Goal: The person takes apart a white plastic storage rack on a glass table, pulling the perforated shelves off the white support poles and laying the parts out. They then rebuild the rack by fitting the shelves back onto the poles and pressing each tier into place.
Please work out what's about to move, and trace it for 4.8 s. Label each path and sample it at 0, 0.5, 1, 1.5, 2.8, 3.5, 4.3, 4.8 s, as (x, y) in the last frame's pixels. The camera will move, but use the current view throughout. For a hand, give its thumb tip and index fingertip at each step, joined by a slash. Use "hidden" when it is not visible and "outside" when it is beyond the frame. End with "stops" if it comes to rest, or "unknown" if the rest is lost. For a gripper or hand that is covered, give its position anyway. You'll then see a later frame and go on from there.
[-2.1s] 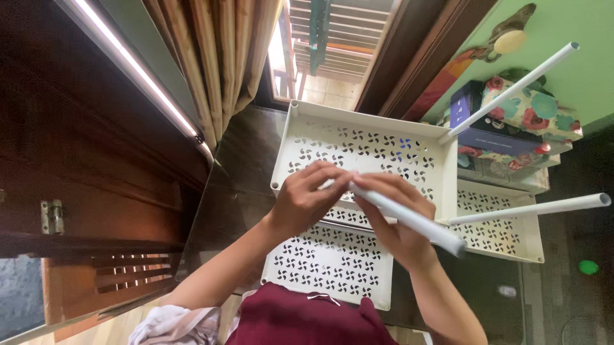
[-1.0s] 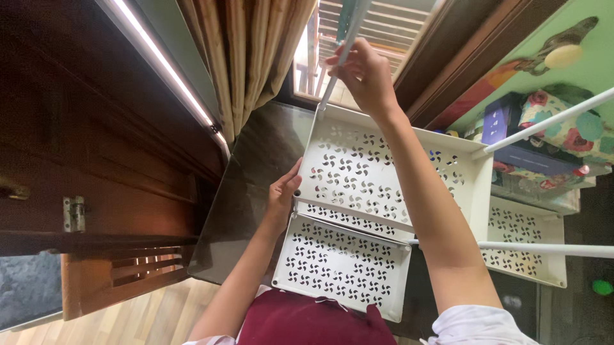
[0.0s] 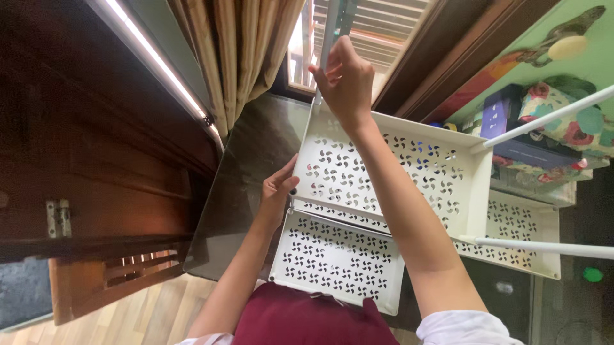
white support pole: (326, 50) (332, 81) (332, 81) (332, 81) (332, 81) (332, 81) (332, 81) hidden
white support pole: (343, 224) (343, 224) (343, 224) (332, 266) (288, 143) (290, 161) stops
white perforated shelf tray: (338, 259) (338, 259) (338, 259) (338, 259) (338, 259) (338, 259) (373, 302) (598, 133)
left hand: (298, 178)/(298, 156) (280, 178)/(290, 167) (283, 241)/(279, 231) (270, 230)/(267, 218) (319, 199)/(308, 168) (280, 241)/(271, 222) (258, 305)/(258, 283) (205, 106)/(213, 31)
right hand: (308, 63)/(332, 63) (345, 178)/(353, 166) (365, 250)/(372, 234) (353, 265)/(353, 257) (289, 179)/(289, 167) (393, 265)/(398, 262) (480, 323)/(487, 310) outside

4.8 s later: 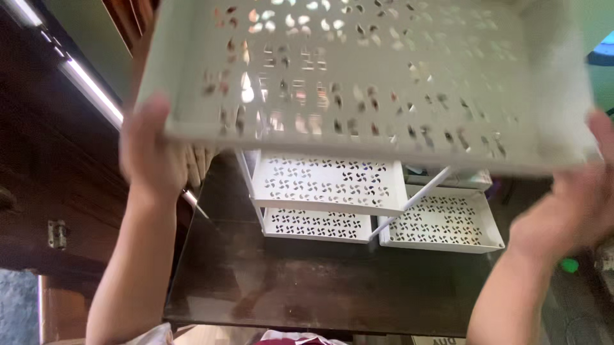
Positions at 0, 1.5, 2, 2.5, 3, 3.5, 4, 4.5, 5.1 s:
white support pole: (244, 171) (244, 171) (244, 171) (240, 161) (236, 158) (236, 161) (240, 161) (259, 203) (296, 226)
white perforated shelf tray: (365, 77) (355, 76) (349, 81) (343, 70) (333, 69) (327, 68) (333, 67) (365, 92) (274, 138)
white tiered plastic rack: (326, 182) (326, 182) (326, 182) (326, 182) (326, 182) (326, 182) (326, 182) (333, 192) (262, 228)
left hand: (150, 104)/(158, 74) (216, 92)/(225, 66) (189, 109)/(208, 88) (222, 133)/(232, 124) (226, 132)/(226, 127) (226, 133)/(225, 128) (230, 145)/(250, 147) (263, 213)/(278, 211) (307, 287)/(306, 270)
right hand: (584, 175)/(576, 142) (515, 142)/(498, 126) (525, 147)/(533, 113) (245, 124)/(246, 91) (238, 109)/(243, 99) (238, 116)/(219, 99) (264, 127)/(249, 85) (369, 143)/(385, 117) (356, 107)/(341, 110)

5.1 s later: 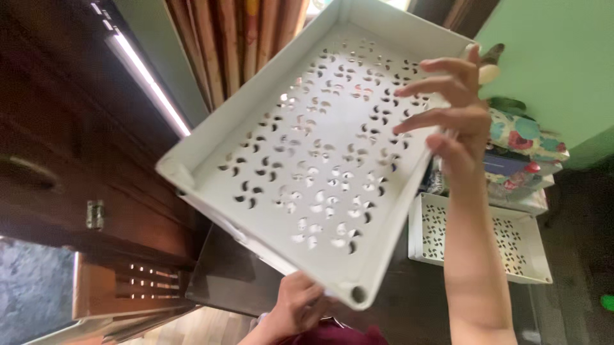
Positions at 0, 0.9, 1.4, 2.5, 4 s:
white support pole: hidden (251, 209) (348, 259) (349, 294) (339, 300)
white support pole: (327, 238) (389, 289) (363, 289) (342, 283) (342, 283)
white perforated shelf tray: (321, 149) (391, 154) (439, 201) (399, 228) (400, 231)
white tiered plastic rack: (293, 235) (310, 236) (296, 198) (300, 215) (300, 215)
left hand: (329, 301)/(331, 283) (251, 242)/(257, 232) (273, 257)/(240, 250) (284, 274)/(263, 258) (388, 313)/(391, 303)
right hand: (431, 134)/(404, 131) (440, 286)/(482, 257) (418, 301)/(429, 289) (395, 307)/(401, 296) (414, 309)/(411, 300)

